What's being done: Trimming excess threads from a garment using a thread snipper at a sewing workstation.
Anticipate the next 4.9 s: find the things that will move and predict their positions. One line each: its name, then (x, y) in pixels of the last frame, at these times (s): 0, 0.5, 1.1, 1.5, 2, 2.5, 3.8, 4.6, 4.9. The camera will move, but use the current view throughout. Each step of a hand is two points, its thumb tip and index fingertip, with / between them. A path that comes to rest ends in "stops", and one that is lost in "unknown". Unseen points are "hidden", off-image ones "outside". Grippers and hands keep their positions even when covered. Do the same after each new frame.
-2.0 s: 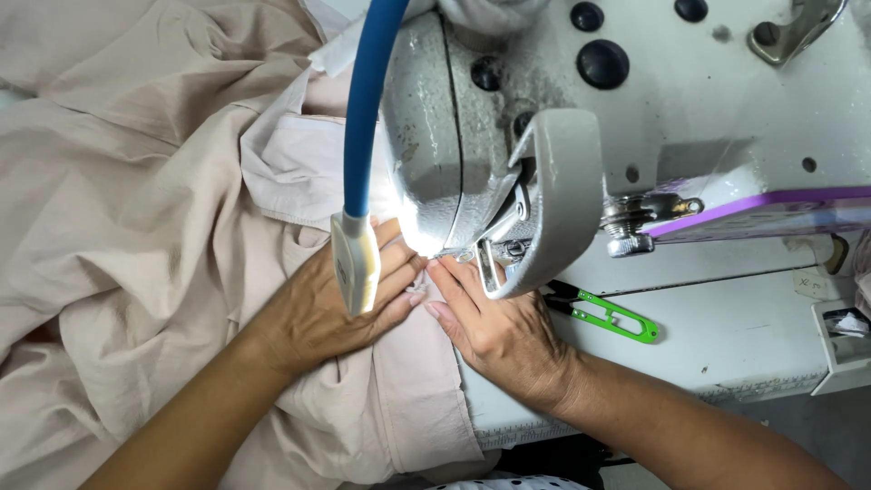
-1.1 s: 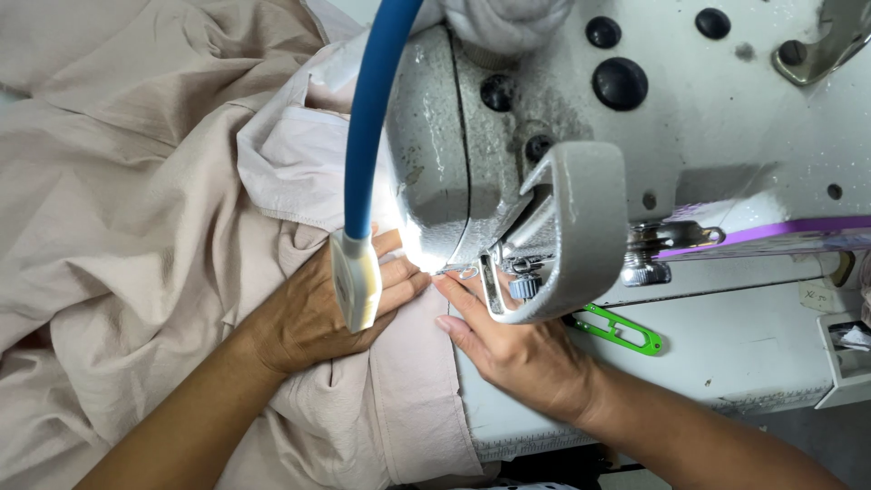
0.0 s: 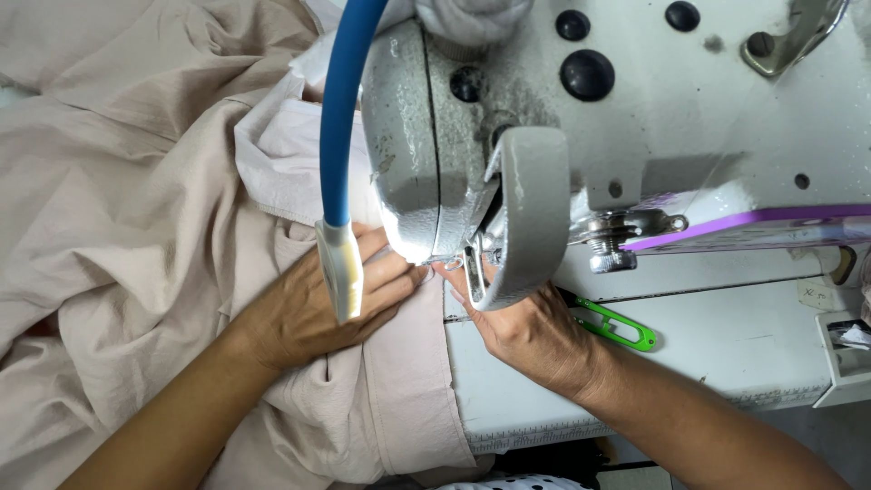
left hand: (402, 278)/(412, 276) (400, 285)/(423, 263) (409, 282)/(421, 270) (408, 277)/(414, 267) (401, 282)/(410, 271) (397, 285)/(418, 266) (408, 273)/(392, 282) stops
right hand: (463, 285)/(441, 260) (475, 280)/(451, 263) (478, 283)/(447, 267) (474, 274)/(437, 261) (496, 265)/(432, 264) (495, 265)/(441, 264) (494, 275)/(465, 266) (505, 253)/(492, 245) (531, 233)/(526, 229)

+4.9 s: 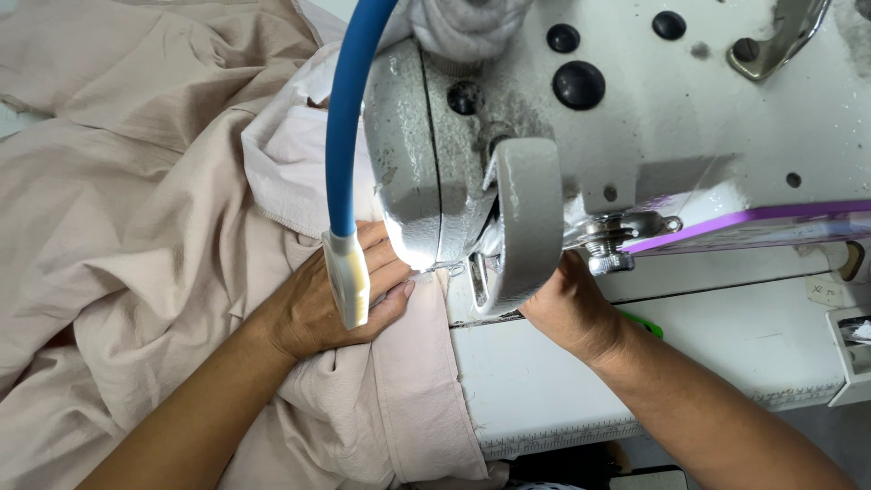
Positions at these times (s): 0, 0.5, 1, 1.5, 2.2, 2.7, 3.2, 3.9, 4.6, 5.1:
beige garment with pale lining: (211, 234) (216, 230) (197, 248) (166, 311) (118, 394) (93, 401) (53, 458) (108, 396) (166, 336) (170, 328)
green thread snipper: (642, 324) (642, 324) (642, 324) (597, 322) (659, 289) stops
left hand: (409, 282)/(396, 286) (407, 273)/(396, 274) (400, 269)/(389, 267) (388, 309)/(401, 291) (360, 391)/(373, 377) (292, 355)/(294, 354) (269, 444)/(272, 427) (363, 321)/(371, 294) (404, 278)/(408, 272) (409, 296)/(410, 288)
right hand: (534, 237)/(529, 233) (481, 261)/(486, 260) (461, 276)/(477, 269) (572, 317)/(572, 289) (397, 383)/(397, 322) (393, 415)/(395, 355) (358, 456)/(357, 384) (416, 443)/(406, 390) (448, 327)/(440, 293) (444, 327)/(440, 296)

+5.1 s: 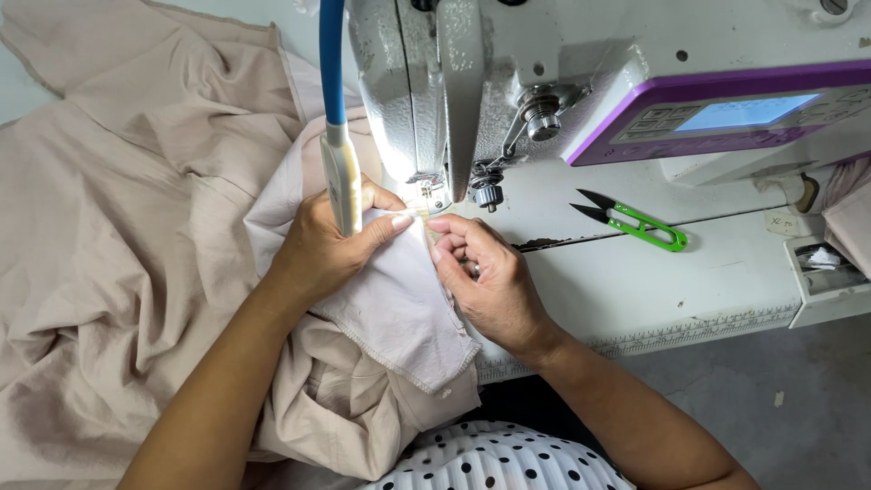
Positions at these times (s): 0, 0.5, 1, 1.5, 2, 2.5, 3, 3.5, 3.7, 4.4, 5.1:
beige garment with pale lining: (201, 242) (202, 250) (214, 244) (218, 227) (218, 222) (216, 220) (219, 215) (219, 214) (218, 213) (213, 224) (228, 224)
left hand: (406, 218)/(407, 213) (410, 214)/(409, 212) (405, 204)/(397, 196) (403, 205)/(391, 203) (402, 200)/(409, 204) (423, 223)/(423, 215) (422, 220)/(427, 219) (423, 215)/(427, 215) (425, 218)/(428, 212) (410, 217)/(410, 217) (413, 196)/(401, 202)
right hand: (439, 251)/(434, 225) (442, 253)/(427, 225) (453, 259)/(431, 231) (450, 246)/(439, 226) (445, 228)/(442, 220) (446, 231)/(439, 222) (441, 226)/(441, 217) (440, 220)/(438, 209) (442, 217)/(440, 207) (439, 220)/(441, 220) (440, 232)/(427, 212)

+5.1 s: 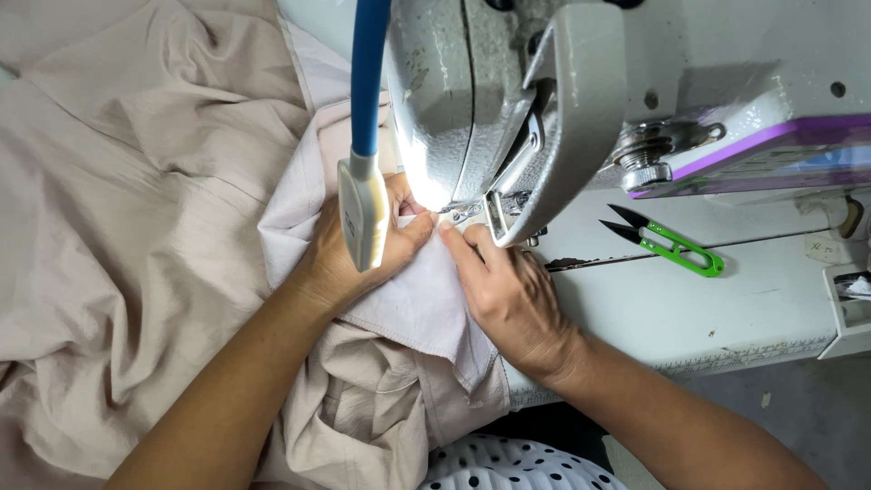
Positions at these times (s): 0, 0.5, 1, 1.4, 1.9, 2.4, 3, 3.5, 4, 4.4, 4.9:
beige garment with pale lining: (214, 238) (215, 223) (219, 217) (222, 216) (218, 217) (216, 222) (220, 217) (218, 214) (214, 214) (207, 236) (230, 253)
left hand: (426, 206)/(411, 212) (414, 193)/(397, 197) (413, 197)/(397, 197) (417, 198)/(402, 198) (417, 197)/(402, 195) (417, 193)/(403, 191) (419, 201)/(406, 198) (422, 199)/(410, 195) (428, 197)/(416, 192) (430, 243)/(416, 199) (325, 245)/(335, 201)
right hand: (456, 250)/(443, 227) (457, 220)/(437, 196) (466, 226)/(449, 208) (472, 230)/(453, 211) (466, 223)/(450, 206) (496, 209)/(502, 211) (527, 219)/(529, 218) (530, 219)/(521, 221) (507, 220)/(508, 222) (477, 329)/(488, 293) (466, 339)/(482, 318)

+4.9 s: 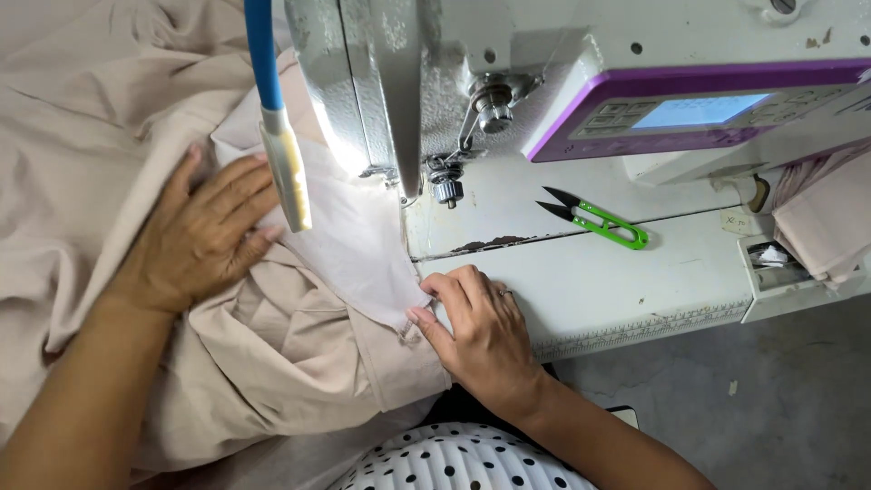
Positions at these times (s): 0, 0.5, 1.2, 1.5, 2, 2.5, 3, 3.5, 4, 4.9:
beige garment with pale lining: (184, 231) (178, 252) (170, 245) (169, 238) (167, 220) (171, 236) (169, 250) (170, 249) (177, 242) (174, 232)
left hand: (278, 228)/(287, 188) (371, 311)/(364, 278) (355, 280)/(381, 277) (322, 253)/(331, 236) (369, 265)/(354, 245) (348, 249)/(358, 237) (361, 245)/(373, 229) (383, 298)/(392, 287) (383, 310)/(401, 286) (399, 319)/(404, 302)
right hand: (414, 312)/(428, 291) (387, 331)/(371, 308) (295, 394)/(293, 399) (337, 363)/(324, 338) (401, 268)/(393, 261) (403, 205)/(387, 196) (405, 204)/(382, 188) (427, 223)/(398, 211) (453, 232)/(404, 212) (453, 239)/(397, 213)

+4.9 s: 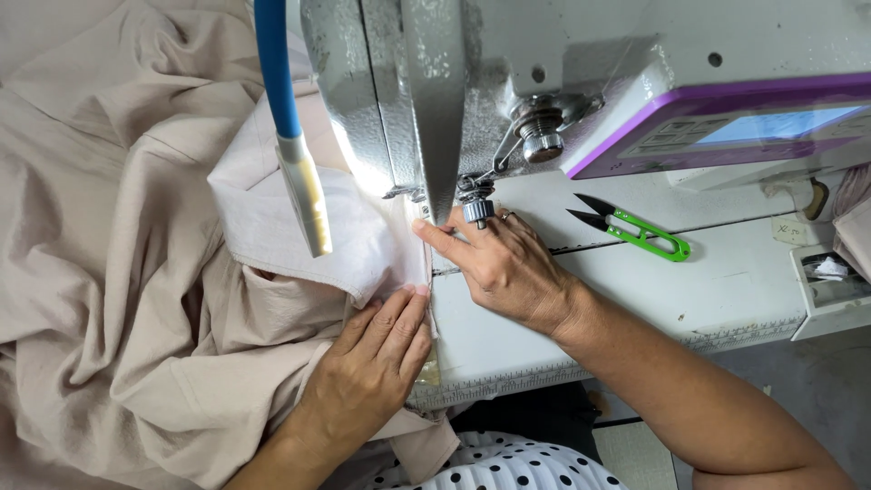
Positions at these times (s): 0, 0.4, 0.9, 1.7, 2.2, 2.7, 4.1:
beige garment with pale lining: (188, 252) (186, 245) (198, 237) (259, 286) (212, 263) (179, 252) (184, 248)
left hand: (421, 340)/(426, 322) (420, 339)/(426, 314) (415, 313)/(428, 295) (415, 278)/(414, 278) (406, 323)/(420, 309) (416, 318)/(425, 310) (421, 333)/(422, 320)
right hand: (477, 252)/(418, 225) (484, 249)/(417, 223) (456, 233)/(419, 206) (377, 311)/(384, 255) (460, 310)/(453, 304) (489, 259)/(423, 226) (471, 211)/(427, 211)

